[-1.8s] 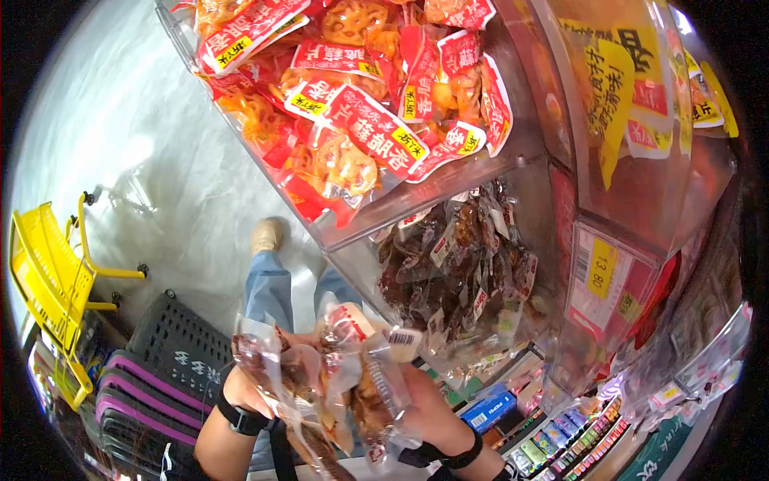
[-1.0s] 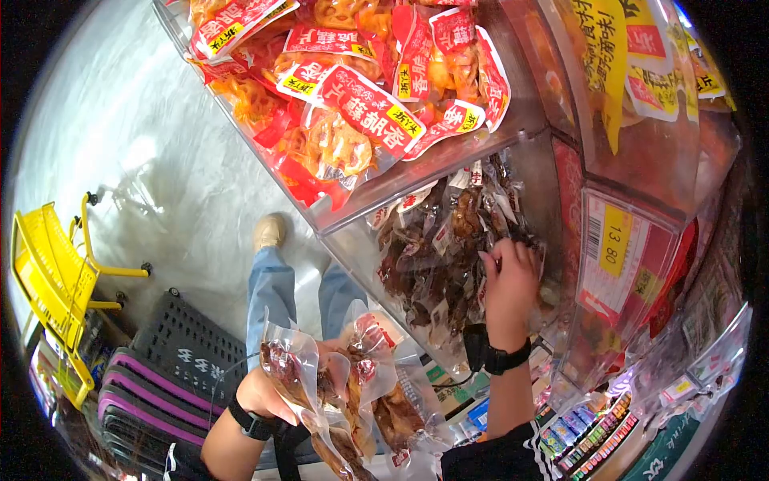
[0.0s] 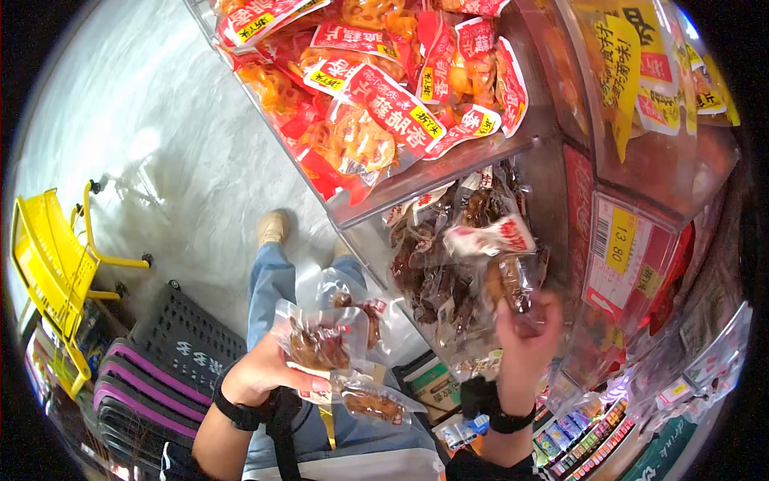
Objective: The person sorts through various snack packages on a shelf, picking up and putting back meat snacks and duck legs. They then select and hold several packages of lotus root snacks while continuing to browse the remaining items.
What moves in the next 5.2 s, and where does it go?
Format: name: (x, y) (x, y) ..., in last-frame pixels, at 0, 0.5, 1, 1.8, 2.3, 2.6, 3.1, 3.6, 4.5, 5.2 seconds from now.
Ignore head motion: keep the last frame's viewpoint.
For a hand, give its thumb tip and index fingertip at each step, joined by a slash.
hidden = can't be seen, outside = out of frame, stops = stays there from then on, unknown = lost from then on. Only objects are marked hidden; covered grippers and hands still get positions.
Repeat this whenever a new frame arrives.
clear vacuum pack of brown meat with white label: (505, 271) (470, 243) (465, 225) stops
clear vacuum pack of brown meat: (358, 313) (320, 310) (321, 294) (440, 273) (433, 270) stops
clear vacuum pack of brown meat: (371, 402) (345, 408) (358, 408) (367, 397) (380, 387) (391, 361) (486, 297) (506, 230) (497, 231) hidden
clear vacuum pack of duck leg: (320, 343) (296, 347) (311, 347) (327, 346) (332, 339) (337, 320) (319, 283) (324, 281) (393, 328) (415, 260)
left hand: (329, 391)/(339, 328) (297, 396)/(316, 332) (316, 394)/(332, 328) (331, 393)/(355, 326) (337, 381)/(361, 319) (344, 363)/(354, 320) (332, 327)/(331, 288) (357, 328)/(359, 305) (376, 382)/(379, 362) (361, 374)/(351, 358)
right hand: (501, 307)/(519, 295) (465, 279)/(478, 285) (426, 312)/(433, 285) (440, 308)/(457, 304) (433, 290)/(441, 283) (430, 323)/(432, 304) (503, 314)/(516, 284) (504, 243)/(513, 237) (488, 267)/(499, 274) (437, 288)/(444, 252)

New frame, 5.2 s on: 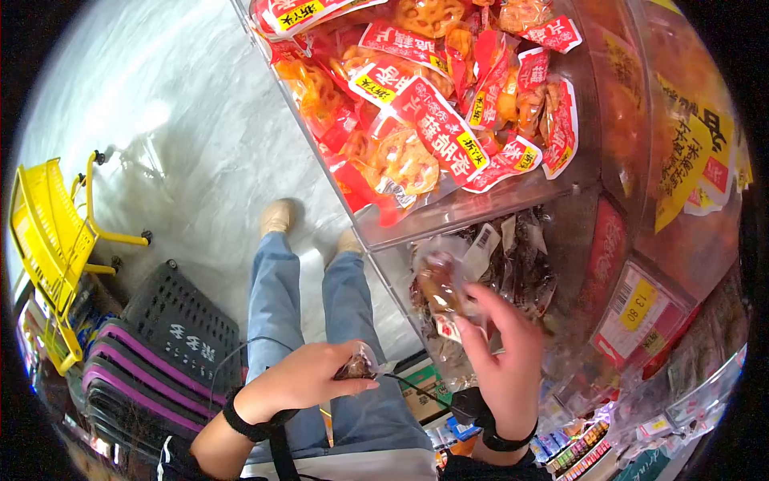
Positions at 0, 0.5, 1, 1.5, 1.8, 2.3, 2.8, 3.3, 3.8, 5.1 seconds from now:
clear vacuum pack of duck leg: (441, 289) (410, 286) (404, 271) (399, 267) (407, 273) (411, 264) (411, 264) (411, 264) (411, 264) hidden
small clear vacuum pack of brown meat: (357, 364) (351, 355) (352, 337) (355, 336) (371, 363) (425, 373) (458, 258) (466, 259) hidden hidden
left hand: (370, 389)/(360, 371) (360, 381)/(370, 351) (351, 360)/(367, 328) (362, 362)/(374, 321) (365, 389)/(378, 342) (408, 399)/(408, 352) (397, 348)/(424, 328) (447, 345)/(478, 312) (413, 413)/(454, 380) unknown
right hand: (462, 322)/(473, 287) (435, 300)/(432, 268) (403, 298)/(408, 264) (410, 293)/(403, 266) (407, 311)/(416, 270) (422, 399)/(443, 374) (447, 291)/(459, 276) (515, 294)/(534, 261) (478, 275)/(514, 257) (509, 283)/(498, 279)

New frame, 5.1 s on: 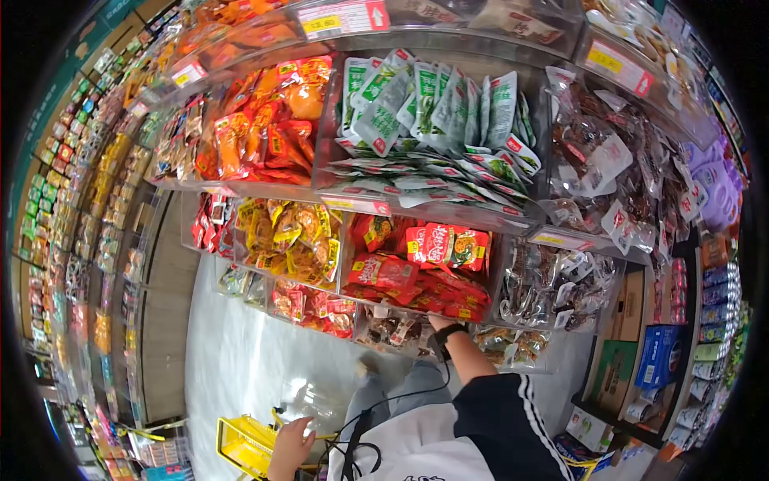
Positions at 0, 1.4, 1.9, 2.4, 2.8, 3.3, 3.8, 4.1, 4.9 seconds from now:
red snack packet with yellow tag: (382, 271) (382, 271) (382, 271) (395, 275) (399, 275) (386, 272) (284, 259) (282, 277) (385, 267)
left hand: (316, 434)/(311, 420) (288, 355)/(299, 340) (349, 314)/(355, 285) (379, 298)/(389, 268) (376, 287)/(390, 260) (366, 274)/(375, 257) (266, 281)/(264, 235) (257, 290)/(260, 249) (374, 283)/(388, 268)
right hand: (428, 305)/(431, 306) (373, 406)/(377, 388) (468, 304)/(468, 284) (454, 289)/(456, 275) (454, 287)/(455, 275) (451, 290)/(457, 272) (404, 283)/(404, 269) (400, 271)/(407, 269) (408, 260)/(413, 256)

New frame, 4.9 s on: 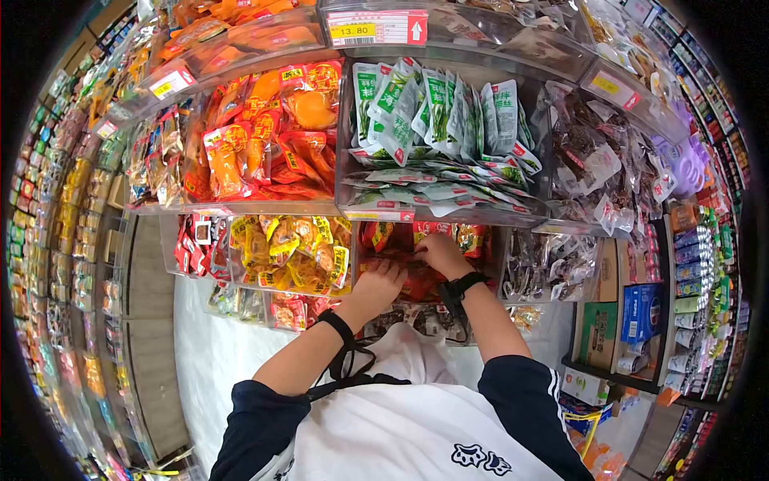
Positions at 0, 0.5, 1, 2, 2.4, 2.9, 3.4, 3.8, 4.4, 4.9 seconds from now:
red snack packet with food picture: (457, 238) (457, 238) (457, 238) (438, 244) (410, 358) (381, 344) (337, 320) (325, 312) (371, 313) (379, 304)
red snack packet with yellow tag: hidden hidden hidden hidden (409, 325) (393, 342) (348, 317) (335, 309) (367, 318) (375, 319)
left hand: (392, 284)/(403, 269) (391, 272)/(392, 269) (393, 277)/(390, 278) (358, 294)/(362, 282) (373, 339)/(389, 295) (382, 358)/(410, 323) (337, 329)/(358, 303) (330, 324)/(347, 293) (373, 334)/(372, 321) (372, 325)/(371, 318)
right hand: (416, 257)/(419, 252) (414, 256)/(418, 252) (418, 253)/(419, 248) (452, 249)/(452, 235) (427, 356)/(421, 336) (404, 343)/(407, 320) (454, 270)/(459, 255) (383, 267)/(379, 246) (394, 331)/(399, 315) (408, 300)/(416, 301)

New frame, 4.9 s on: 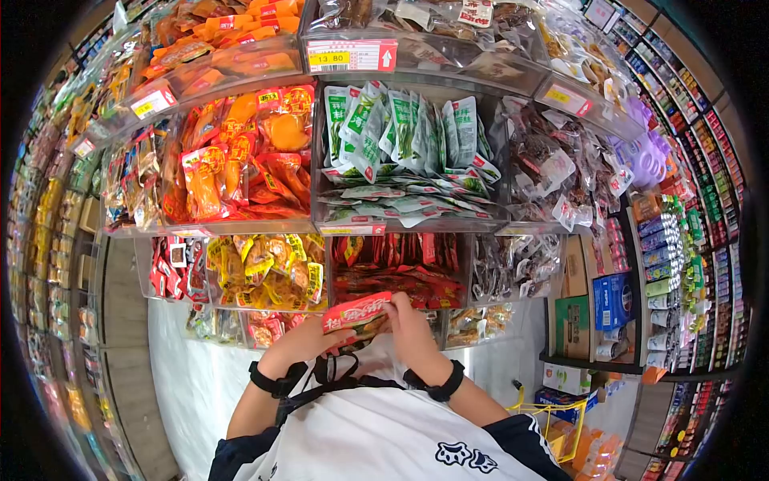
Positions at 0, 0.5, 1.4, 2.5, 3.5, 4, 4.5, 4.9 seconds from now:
red snack packet with food picture: (358, 313) (444, 258) (430, 243) (448, 243) hidden hidden hidden hidden
red snack packet with yellow tag: (356, 327) (301, 298) (307, 297) (308, 297) hidden hidden (310, 289) (343, 313)
left hand: (353, 333)/(351, 327) (312, 312)/(313, 295) (318, 311)/(317, 300) (317, 315)/(314, 302) unknown
right hand: (385, 306)/(392, 308) (451, 270)/(452, 264) (437, 260)/(438, 262) (441, 248)/(450, 247) unknown

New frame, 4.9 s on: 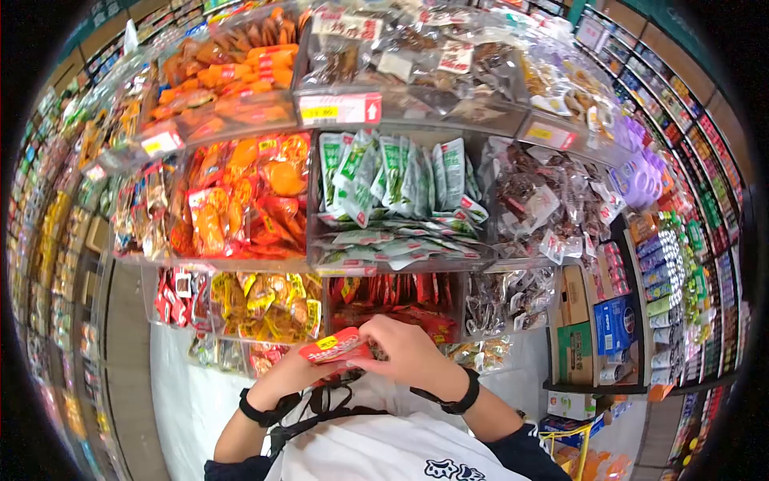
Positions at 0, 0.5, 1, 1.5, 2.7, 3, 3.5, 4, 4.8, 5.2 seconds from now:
red snack packet with yellow tag: (335, 348) (381, 337) (436, 287) (420, 281) hidden hidden hidden hidden hidden hidden
orange snack packet with red edges: (278, 225) (278, 225) (278, 225) (278, 225) (278, 225) (275, 218) (307, 205) (296, 207) (288, 212) (288, 212)
left hand: (342, 368)/(347, 346) (362, 360)/(362, 347) (309, 361)/(305, 343) (280, 372)/(272, 356) (186, 300)/(182, 280) (193, 252)/(179, 218) (202, 250)/(194, 212) (203, 249)/(196, 211) unknown
right hand: (354, 363)/(358, 344) (393, 351)/(394, 338) (432, 288)/(437, 290) (414, 282)/(419, 277) (306, 324)/(309, 311) (255, 246)/(263, 226) (300, 200)/(310, 185) (293, 192)/(294, 183) (286, 190)/(268, 154) (290, 185)/(283, 146)

